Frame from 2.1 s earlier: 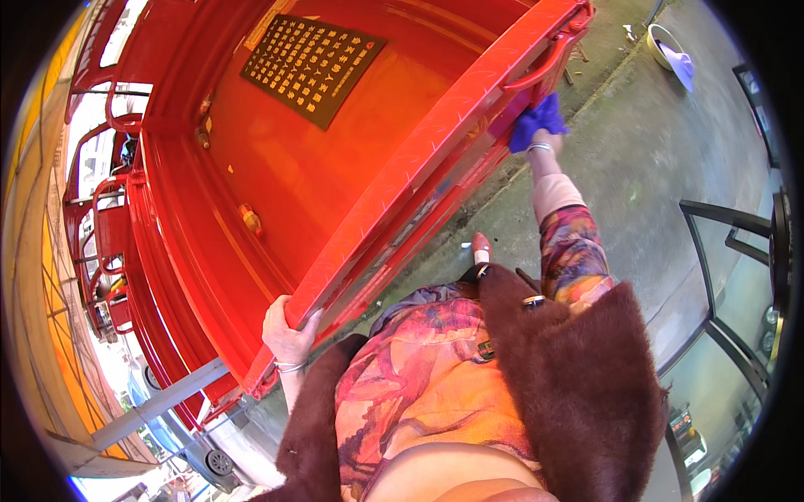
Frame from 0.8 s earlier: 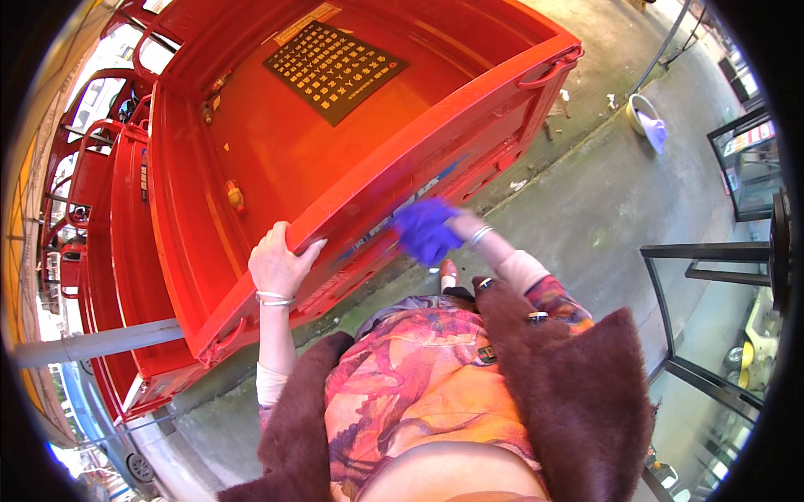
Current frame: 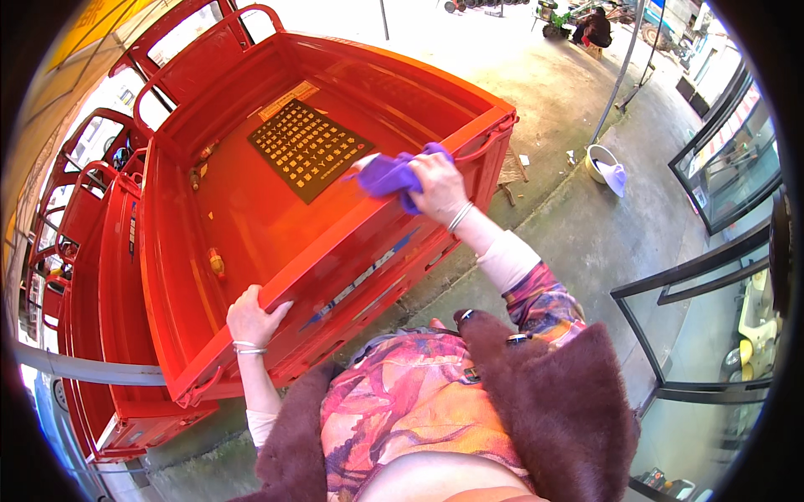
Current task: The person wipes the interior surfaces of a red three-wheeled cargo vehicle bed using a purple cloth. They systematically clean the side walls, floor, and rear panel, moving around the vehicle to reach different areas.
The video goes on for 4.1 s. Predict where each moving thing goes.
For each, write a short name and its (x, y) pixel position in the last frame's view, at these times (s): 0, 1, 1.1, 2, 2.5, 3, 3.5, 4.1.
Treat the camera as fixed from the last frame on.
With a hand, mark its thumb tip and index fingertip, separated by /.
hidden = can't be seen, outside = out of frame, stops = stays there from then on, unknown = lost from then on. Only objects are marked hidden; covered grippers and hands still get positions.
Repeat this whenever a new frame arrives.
purple cloth: (396, 176) (399, 177) (373, 195) (358, 217) (264, 306) (181, 362) (237, 380) (305, 372)
left hand: (289, 305)/(260, 296) (288, 303)/(260, 290) (283, 297)/(258, 281) (376, 229)/(360, 214) (260, 313)/(243, 299) (172, 364)/(163, 362) (224, 388)/(224, 387) (294, 371)/(297, 372)
right hand: (414, 185)/(413, 165) (397, 186)/(405, 175) (370, 205)/(380, 194) (384, 161)/(383, 157) (389, 157)/(389, 161) (344, 175)/(351, 177) (351, 173)/(361, 176) (372, 164)/(378, 172)

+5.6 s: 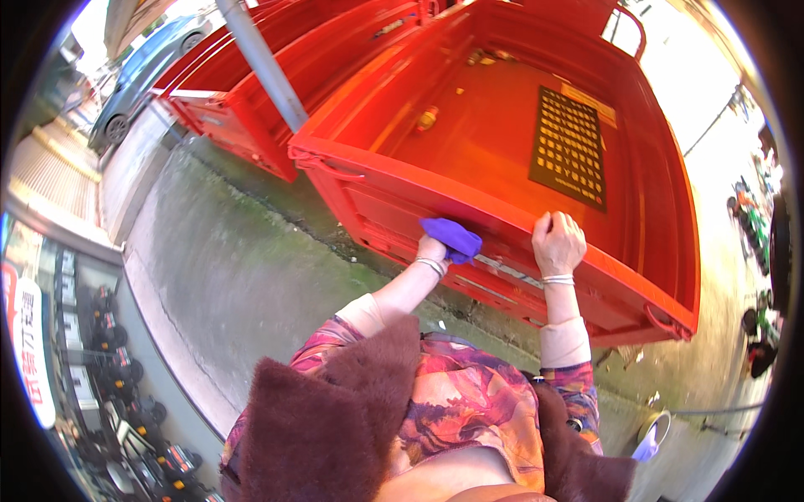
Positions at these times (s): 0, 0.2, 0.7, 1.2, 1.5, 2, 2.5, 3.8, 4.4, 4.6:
purple cloth: (452, 238) (384, 205) (295, 149) (361, 163) (341, 153) (332, 137) (289, 165) (323, 138) (414, 74) (433, 63)
left hand: (446, 217)/(454, 225) (379, 198)/(388, 200) (295, 164)/(286, 148) (349, 149)/(354, 128) (337, 137)/(343, 136) (324, 137)/(326, 127) (287, 152)/(292, 149) (313, 147)/(317, 135) (410, 70)/(417, 61) (430, 56)/(432, 51)
right hand: (548, 214)/(551, 224) (553, 213)/(556, 225) (484, 160)/(490, 177) (481, 176)/(483, 186) (488, 187)/(486, 195) (511, 198)/(509, 204) (264, 161)/(275, 138) (383, 140)/(392, 141) (401, 156)/(403, 163) (397, 160)/(397, 164)

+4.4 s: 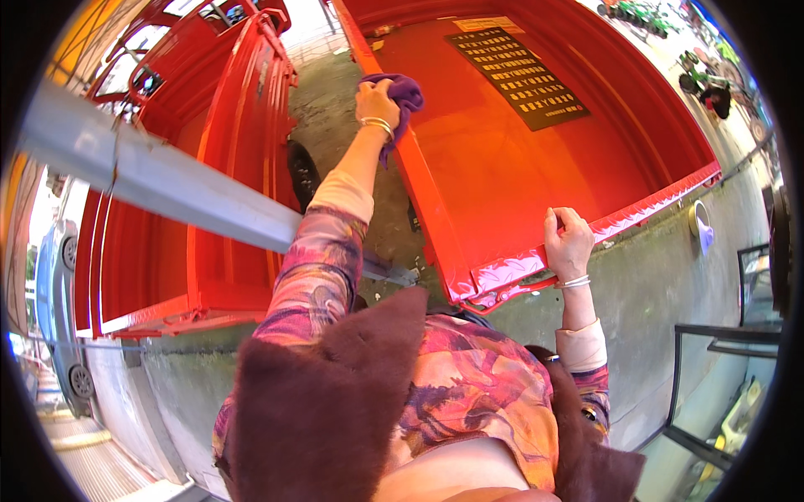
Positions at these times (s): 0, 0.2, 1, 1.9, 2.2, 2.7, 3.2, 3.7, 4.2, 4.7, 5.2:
purple cloth: (398, 100) (389, 76) (385, 87) (434, 222) (398, 141) (418, 204) (443, 273) (403, 217) (424, 237) (444, 279) (466, 236)
left hand: (390, 98)/(390, 83) (383, 69)/(375, 63) (364, 77)/(359, 79) (436, 216)/(426, 207) (387, 126)/(380, 117) (415, 184)/(407, 186) (443, 260)/(437, 253) (393, 218)/(385, 211) (426, 247)/(422, 235) (439, 274)/(434, 262) (461, 260)/(459, 245)
right hand: (550, 212)/(552, 218) (553, 219)/(555, 224) (559, 218)/(560, 223) (558, 203)/(561, 212) (562, 217)/(563, 223) (568, 213)/(566, 221) (563, 193)/(562, 200) (566, 197)/(564, 206) (573, 206)/(570, 216) (561, 195)/(561, 203) (546, 183)/(549, 187)

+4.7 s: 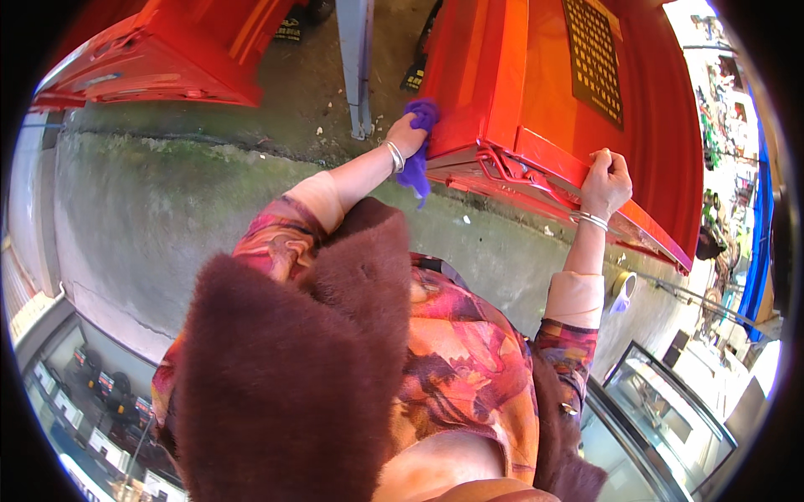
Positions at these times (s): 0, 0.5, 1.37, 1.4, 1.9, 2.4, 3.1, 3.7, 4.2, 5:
purple cloth: (420, 141) (525, 97) (390, 201) (387, 192) (416, 145) (389, 155) (441, 181) (398, 205) (315, 157) (144, 27)
left hand: (420, 132)/(420, 118) (501, 115)/(509, 100) (401, 198)/(404, 194) (397, 180)/(401, 176) (417, 156)/(419, 145) (382, 151)/(385, 143) (426, 170)/(431, 151) (409, 206)/(411, 202) (151, 134)/(160, 150) (126, 12)/(124, 21)
right hand: (604, 150)/(596, 156) (599, 130)/(593, 135) (600, 143)/(593, 149) (600, 143)/(594, 149) (607, 153)/(599, 157) (599, 150)/(592, 156) (579, 182)/(576, 179) (399, 226)/(407, 187) (333, 124)/(317, 126) (149, 35)/(149, 17)

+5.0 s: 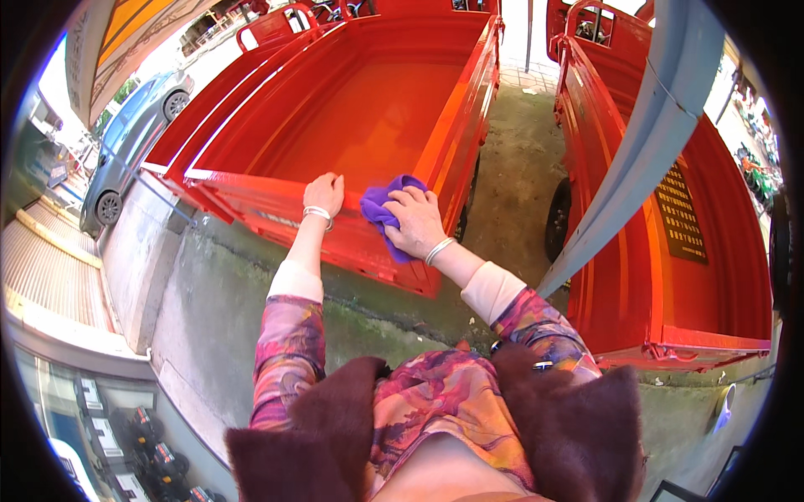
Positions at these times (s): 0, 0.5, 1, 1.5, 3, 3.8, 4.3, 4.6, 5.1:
purple cloth: (386, 212) (452, 113) (465, 96) (426, 171) (465, 108) (458, 154) (453, 258) (463, 189) (460, 206)
left hand: (343, 175)/(336, 183) (344, 184)/(339, 193) (338, 186)/(337, 186) (341, 180)/(340, 181) (360, 197)/(352, 203) (345, 197)/(341, 201) (342, 196)/(338, 200) (337, 199)/(336, 202) (334, 195)/(333, 199)
right hand: (392, 223)/(390, 204) (447, 103)/(455, 100) (456, 87)/(463, 83) (428, 176)/(423, 161) (452, 110)/(476, 101) (451, 160)/(455, 156) (451, 244)/(453, 245) (463, 175)/(464, 177) (453, 212)/(461, 201)

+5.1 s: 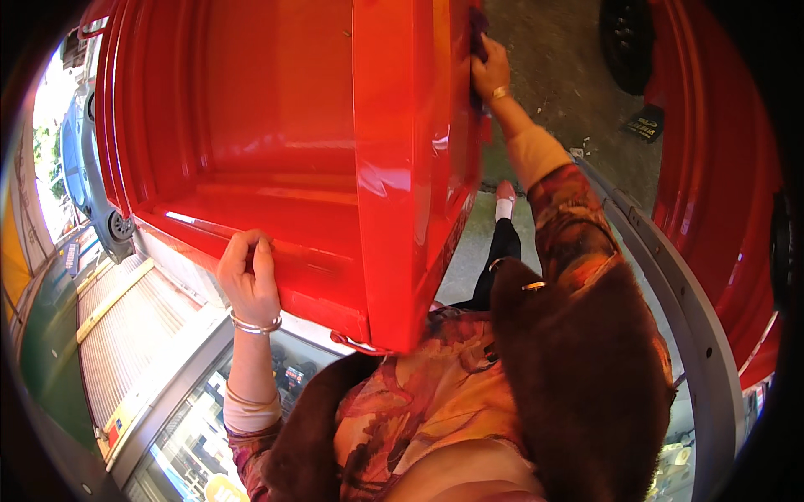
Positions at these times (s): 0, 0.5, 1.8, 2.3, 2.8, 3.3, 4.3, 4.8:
purple cloth: (477, 44) (497, 172) (291, 252) (215, 290) (294, 237) (242, 235) (204, 236) (272, 264)
left hand: (259, 243)/(264, 242) (258, 218)/(262, 218) (237, 243)/(255, 225) (239, 299)/(205, 289) (359, 258)/(340, 246) (248, 209)/(241, 202) (202, 209)/(203, 204) (353, 243)/(345, 231)
right hand: (470, 56)/(477, 34) (495, 166)/(495, 155) (278, 257)/(267, 227) (317, 255)/(306, 238) (428, 172)/(421, 137) (374, 250)/(363, 241) (343, 286)/(327, 283) (345, 307)/(324, 306)

